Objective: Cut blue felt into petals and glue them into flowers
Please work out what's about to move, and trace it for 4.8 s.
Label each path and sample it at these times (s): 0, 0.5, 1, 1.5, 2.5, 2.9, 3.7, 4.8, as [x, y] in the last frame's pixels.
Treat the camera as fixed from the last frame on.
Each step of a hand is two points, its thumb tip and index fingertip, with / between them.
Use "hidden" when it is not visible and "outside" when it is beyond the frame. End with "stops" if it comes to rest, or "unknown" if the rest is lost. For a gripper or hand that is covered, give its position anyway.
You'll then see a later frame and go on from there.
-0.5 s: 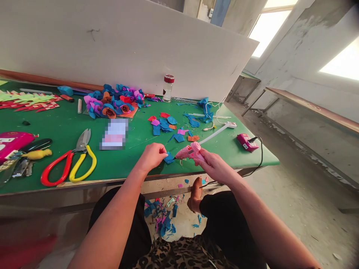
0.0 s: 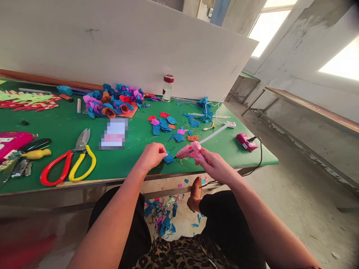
pink hot glue gun: [192, 152] [216, 140] [214, 138] [218, 142] stops
blue felt petal: [169, 158] [167, 157] [166, 154] [167, 153] [181, 126] [182, 127] stops
left hand: [166, 155]/[165, 156] [168, 153]/[164, 155] [169, 149]/[162, 150] [167, 148]/[162, 148] [162, 128]/[162, 132] [177, 137]/[173, 145] [180, 140]/[176, 144] [180, 141]/[175, 144]
right hand: [197, 157]/[194, 158] [218, 142]/[217, 147] [217, 140]/[217, 147] [206, 139]/[200, 137] [182, 127]/[180, 135] [184, 127]/[184, 137] [187, 127]/[184, 136] [187, 127]/[182, 134]

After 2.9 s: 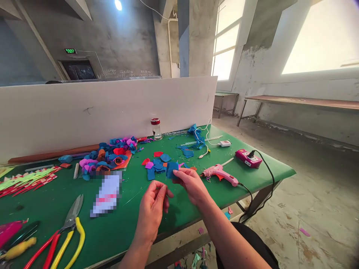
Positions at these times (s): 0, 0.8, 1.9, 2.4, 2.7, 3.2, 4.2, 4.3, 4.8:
blue felt petal: [172, 170] [174, 171] [174, 171] [172, 171] [171, 171] [172, 171] [164, 177] stops
thin wire stem: [167, 185] [169, 184] [170, 185] [168, 186] [168, 186] [168, 186] hidden hidden [162, 192]
left hand: [168, 184]/[168, 193] [173, 187]/[172, 191] [174, 187]/[171, 190] [172, 186]/[171, 190] [172, 186]/[171, 189] [169, 184]/[168, 185] [163, 185]/[162, 183] stops
right hand: [173, 171]/[177, 180] [175, 171]/[176, 180] [175, 172]/[174, 179] [170, 179]/[169, 175] [168, 181]/[167, 175] [168, 182]/[169, 172] [165, 189]/[169, 178] [165, 188]/[170, 178] [162, 185]/[167, 186]

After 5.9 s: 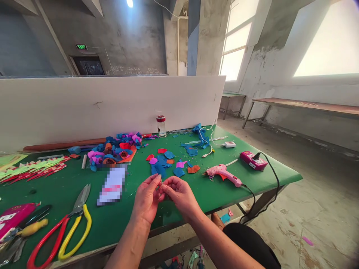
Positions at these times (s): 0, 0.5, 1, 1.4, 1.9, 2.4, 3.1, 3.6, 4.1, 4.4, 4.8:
blue felt petal: [160, 172] [160, 171] [158, 171] [157, 171] [156, 172] [157, 172] [155, 174] [155, 177] [154, 178] [155, 182] [155, 183]
thin wire stem: [169, 195] [171, 205] [170, 203] [168, 202] [166, 196] [163, 189] [160, 190] [159, 192] [159, 193] [160, 197] [158, 198]
left hand: [163, 176]/[160, 178] [161, 176]/[162, 180] [164, 178]/[164, 179] [163, 178]/[162, 182] [163, 178]/[161, 182] [162, 179]/[162, 182] [161, 180]/[156, 185] [164, 186]/[160, 184] [160, 187]/[160, 187] [160, 190]/[159, 193] [153, 195]/[153, 188]
right hand: [162, 185]/[165, 188] [164, 183]/[164, 188] [164, 185]/[164, 191] [164, 186]/[163, 191] [163, 187]/[162, 191] [164, 188]/[163, 193] [162, 190]/[161, 192] [160, 192]/[162, 193] [159, 198]/[162, 199] [159, 200]/[161, 202] [157, 204]/[160, 205]

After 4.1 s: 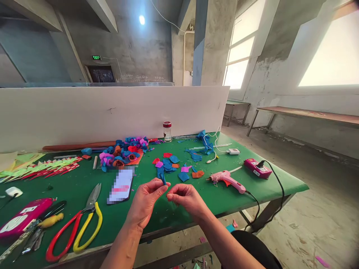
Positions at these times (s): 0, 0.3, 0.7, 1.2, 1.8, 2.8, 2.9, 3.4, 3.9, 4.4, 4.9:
blue felt petal: [163, 179] [164, 182] [164, 183] [162, 189] [160, 194] [156, 182] [151, 182] [155, 184] [154, 185] stops
thin wire stem: [168, 193] [168, 196] [166, 197] [164, 204] hidden [157, 194] [154, 193] [157, 195] [156, 195] [156, 196] [153, 196]
left hand: [169, 187]/[169, 188] [169, 190]/[168, 193] [162, 194]/[162, 188] [163, 200]/[167, 199] [164, 199]/[163, 202] [164, 194]/[163, 191] [165, 194]/[165, 192] [165, 196]/[167, 199] [164, 197]/[166, 200] [164, 197]/[166, 200] [161, 197]/[163, 201]
right hand: [168, 197]/[170, 198] [168, 199]/[169, 202] [166, 202]/[168, 204] [165, 213]/[164, 215] [161, 202]/[163, 202] [190, 217]/[185, 217] [193, 209]/[192, 212] [182, 177]/[184, 175] [187, 171]/[188, 172] [189, 177]/[186, 177] [189, 175]/[187, 176]

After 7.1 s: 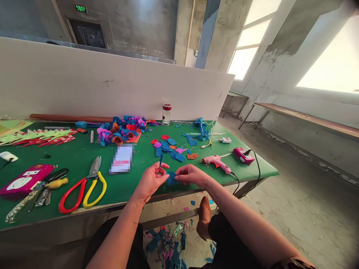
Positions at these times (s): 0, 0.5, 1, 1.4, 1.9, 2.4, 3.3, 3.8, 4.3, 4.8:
pink hot glue gun: [215, 161] [215, 161] [216, 161] [217, 159] [194, 171] [186, 173] [184, 174] [185, 173] [188, 172] [190, 170]
blue felt petal: [161, 158] [158, 156] [167, 159] stops
left hand: [172, 174]/[168, 167] [172, 171]/[166, 173] [169, 175]/[167, 176] stops
right hand: [174, 176]/[176, 179] [205, 168]/[203, 170] [220, 167]/[224, 168] [220, 167]/[220, 168] [199, 178]/[195, 181] [191, 182]/[192, 184] [191, 183]/[191, 184] [192, 183]/[197, 185] [195, 181]/[198, 184] [196, 180]/[200, 183]

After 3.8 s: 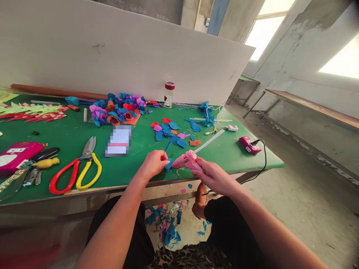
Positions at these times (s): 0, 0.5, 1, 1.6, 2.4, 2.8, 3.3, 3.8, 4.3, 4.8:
pink hot glue gun: [188, 161] [191, 160] [193, 158] [197, 157] [228, 144] [225, 148] [225, 154] stops
blue felt petal: [168, 145] [168, 145] [168, 146] [168, 146] [162, 141] [157, 138] [152, 139] stops
blue felt petal: [168, 164] [170, 165] [170, 165] [170, 165] [169, 161] [167, 159] [163, 158] stops
thin wire stem: hidden hidden hidden hidden [158, 150] [155, 148] [150, 148] stops
left hand: [168, 162]/[167, 164] [167, 162]/[166, 164] [168, 162]/[166, 164] [168, 162]/[167, 164] [171, 157]/[164, 157] [167, 155]/[162, 155] [162, 154]/[158, 154] [161, 155]/[158, 154] [162, 155]/[159, 155] [160, 158]/[156, 156]
right hand: [193, 171]/[198, 174] [196, 169]/[200, 172] [198, 168]/[202, 171] [201, 166]/[204, 169] [229, 148]/[227, 150] [225, 149]/[227, 152] [205, 153]/[207, 154] [207, 152]/[207, 153] [210, 155]/[207, 156] [183, 219]/[181, 217]

